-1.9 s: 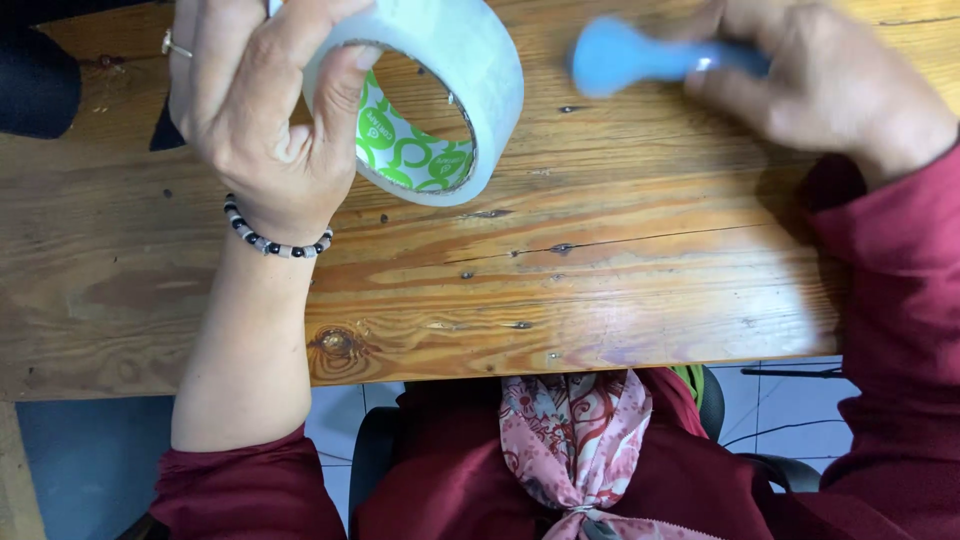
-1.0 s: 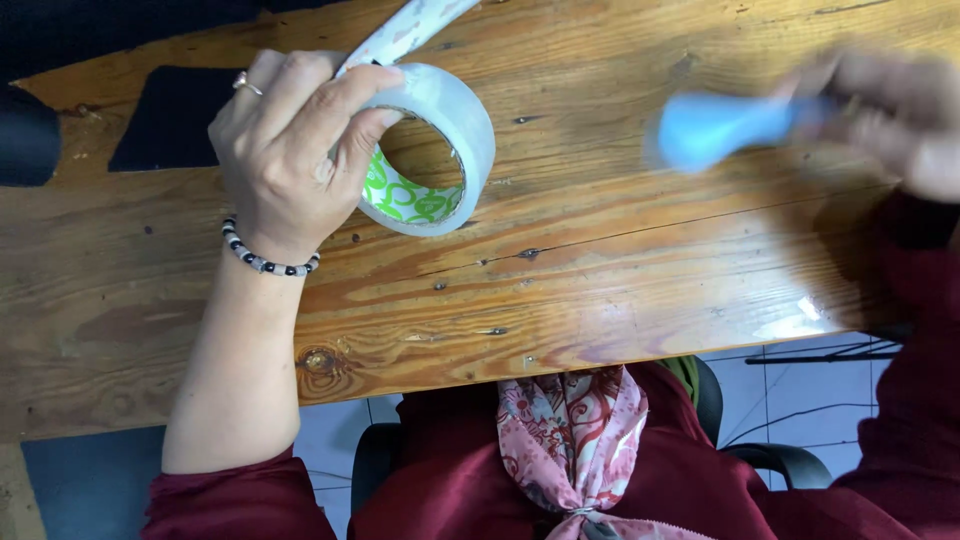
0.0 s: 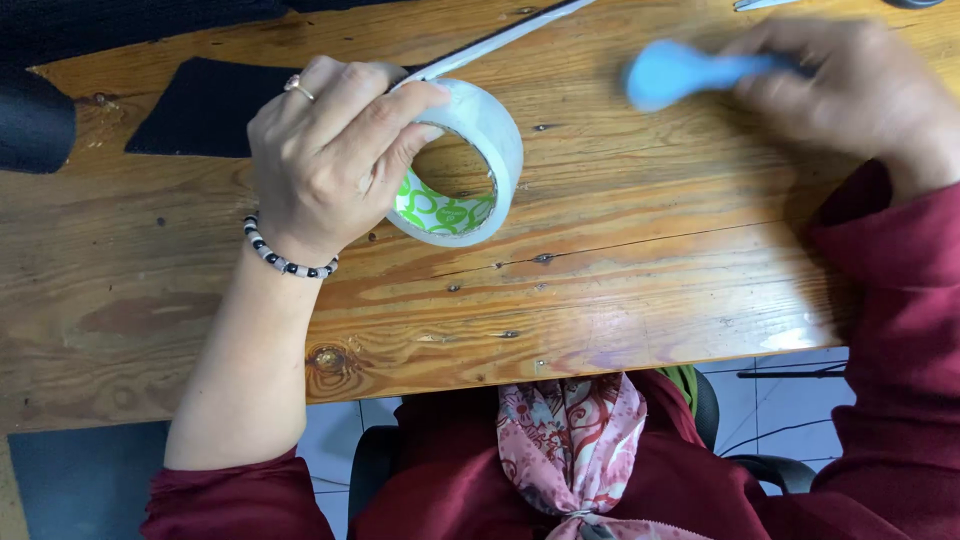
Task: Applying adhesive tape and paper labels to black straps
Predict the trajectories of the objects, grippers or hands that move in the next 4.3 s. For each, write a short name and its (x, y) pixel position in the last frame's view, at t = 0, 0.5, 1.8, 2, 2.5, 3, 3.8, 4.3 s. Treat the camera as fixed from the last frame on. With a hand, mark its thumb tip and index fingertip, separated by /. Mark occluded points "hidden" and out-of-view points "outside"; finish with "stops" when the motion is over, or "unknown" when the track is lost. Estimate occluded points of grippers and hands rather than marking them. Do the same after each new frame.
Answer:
clear tape roll with green core: (450, 165) (461, 184) (478, 235) (478, 235) (478, 235) (478, 235) (471, 281) (448, 129)
light blue plastic tool: (693, 72) outside hidden hidden outside stops
long white printed label with black back: (413, 78) (465, 89) (533, 61) (480, 84) (498, 102) (483, 116) (484, 141) (488, 163)
left hand: (433, 132)/(442, 93) (460, 125)/(461, 117) (367, 47)/(335, 28) (352, 45)/outside (425, 144)/(414, 79) (432, 172)/(423, 78) (457, 183)/(442, 90) (431, 152)/(455, 92)
right hand: (746, 91)/(728, 63) (774, 26)/outside (828, 4)/(834, 2) (788, 30)/(788, 10) (730, 89)/(762, 3) (716, 109)/(739, 39) (551, 263)/(486, 286) (520, 207)/(522, 144)

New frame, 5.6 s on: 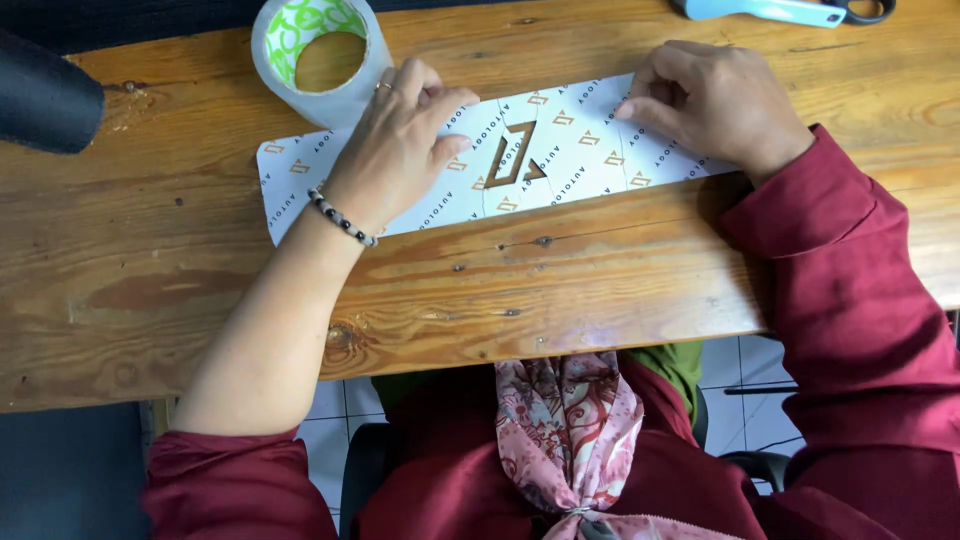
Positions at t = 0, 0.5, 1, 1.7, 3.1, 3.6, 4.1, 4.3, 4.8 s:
roll of black strap: (45, 98) (45, 98) (45, 98) (45, 98) (45, 98) (30, 90) (135, 77) (481, 147) (531, 158)
left hand: (465, 148)/(471, 101) (456, 145)/(470, 98) (479, 183)/(487, 104) (474, 157)/(481, 98) unknown
right hand: (618, 112)/(651, 97) (617, 123)/(636, 93) (613, 113)/(634, 76) (620, 87)/(655, 81) (633, 81)/(634, 65) (618, 95)/(611, 71) (617, 96)/(613, 69) (633, 119)/(598, 90) (599, 236)/(586, 89)

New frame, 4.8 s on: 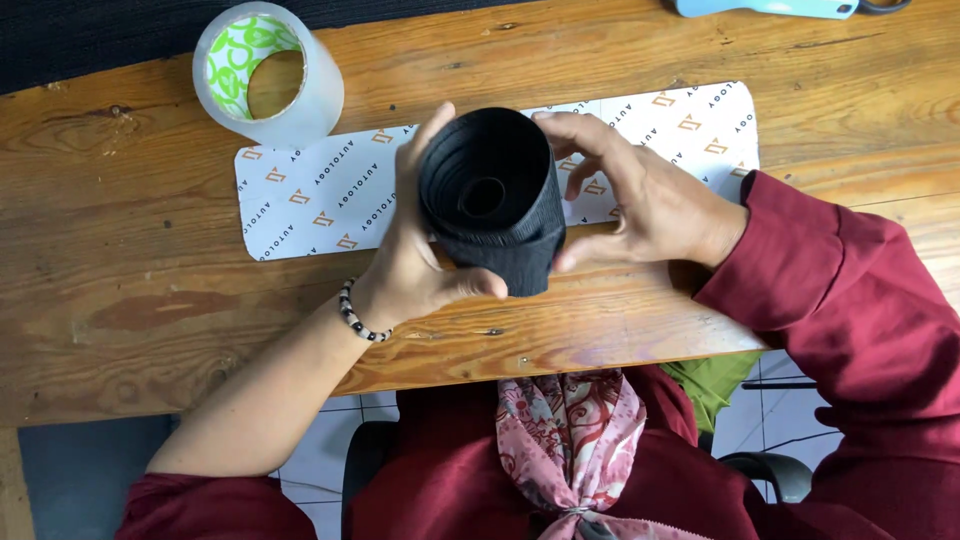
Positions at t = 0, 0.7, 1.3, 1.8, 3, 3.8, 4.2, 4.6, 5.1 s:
clear tape roll with green core: (267, 75) (267, 75) (289, 79) (164, 117) (138, 138) stops
long white printed label with black back: (498, 171) (498, 171) (498, 171) (498, 171) (522, 118) (556, 157) (531, 155) (532, 139) (529, 141)
roll of black strap: (490, 195) (521, 201) (516, 187) (540, 157) (518, 268) (515, 233) (497, 221) (476, 201) (473, 206)
left hand: (496, 293)/(434, 114) (489, 274)/(457, 118) (316, 121)/(249, 40) (188, 125)/(193, 86) (443, 103)/(434, 96) (462, 270)/(509, 162) (451, 215)/(448, 165) (412, 190)/(472, 133) (419, 207)/(500, 176)
right hand: (565, 272)/(547, 122) (561, 241)/(572, 159) (571, 225)/(599, 178) (588, 174)/(599, 135) (581, 265)/(597, 223) (576, 241)/(580, 204) (584, 200)/(616, 167) (589, 182)/(632, 141) (596, 165)/(637, 147)

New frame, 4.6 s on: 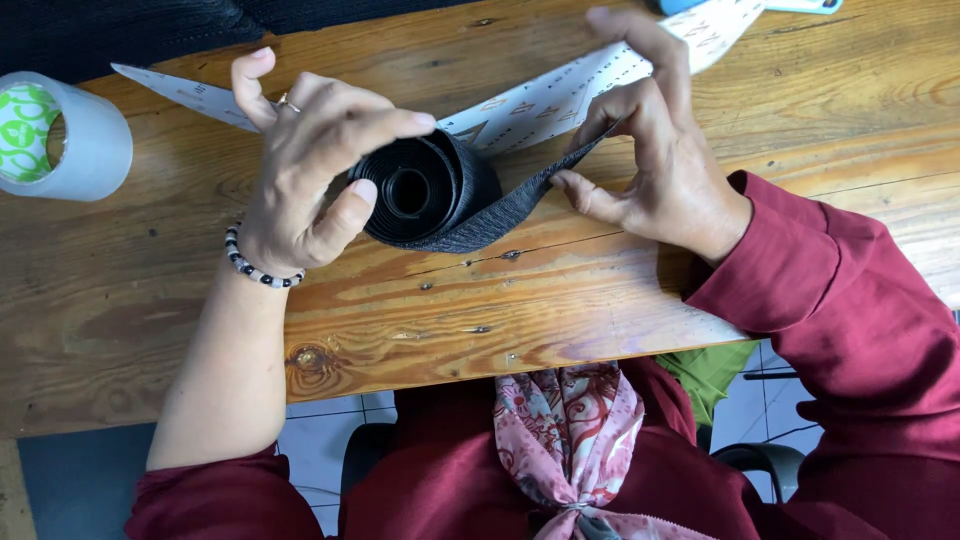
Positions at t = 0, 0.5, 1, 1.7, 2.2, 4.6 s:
long white printed label with black back: (480, 125) (486, 129) (460, 137) (436, 125) (446, 131) (441, 44)
roll of black strap: (420, 189) (420, 195) (324, 169) (221, 159) (197, 137) (169, 112)
left hand: (362, 183)/(429, 124) (371, 200)/(456, 166) (325, 165)/(374, 133) (230, 173)/(262, 106) (161, 97)/(202, 28) (268, 100)/(190, 81)
right hand: (553, 170)/(594, 126) (561, 153)/(599, 132) (554, 151)/(597, 127) (575, 125)/(617, 114) (583, 121)/(629, 112) (706, 14)/(747, 2)

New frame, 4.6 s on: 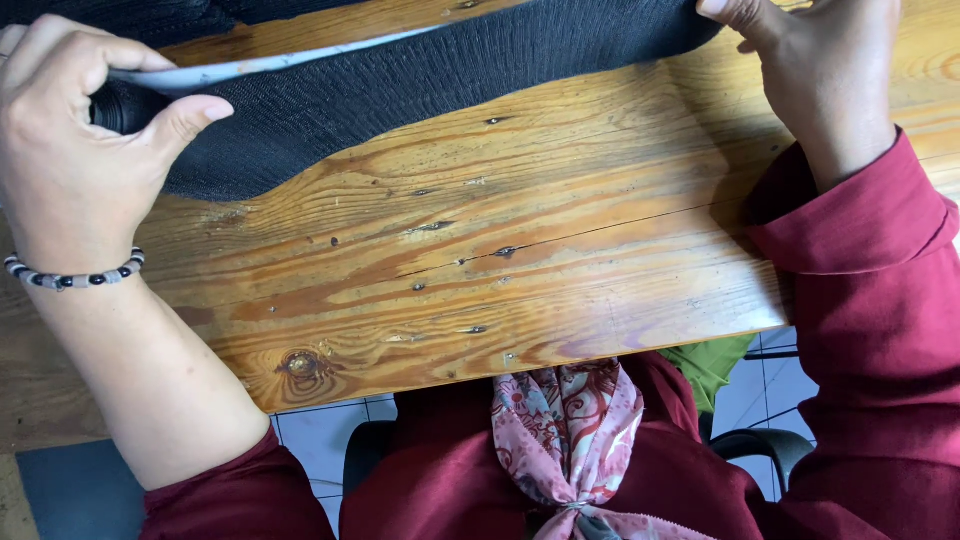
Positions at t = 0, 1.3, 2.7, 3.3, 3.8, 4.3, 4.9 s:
long white printed label with black back: (420, 31) (400, 40) (344, 49) (339, 49) hidden hidden (146, 69)
roll of black strap: (135, 114) (127, 119) (108, 132) (84, 137) (138, 98) (157, 96) (164, 99)
left hand: (242, 96)/(157, 79) (121, 49)/(89, 47) (30, 42)/(30, 106) (171, 159)/(71, 114) (132, 86)/(81, 111) (134, 85)/(79, 113) (131, 85)/(85, 91)

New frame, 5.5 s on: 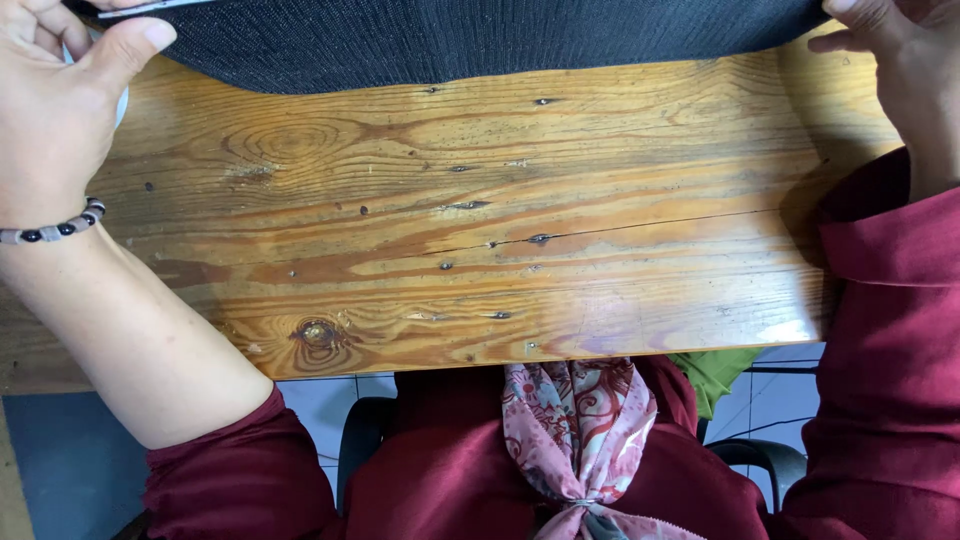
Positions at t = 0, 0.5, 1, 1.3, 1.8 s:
long white printed label with black back: (165, 6) (191, 5) outside outside outside
roll of black strap: (210, 40) (215, 40) (199, 0) outside outside
left hand: (157, 20)/(99, 34) (177, 21)/outside (169, 31)/(147, 16) (192, 56)/(163, 47) (200, 20)/outside

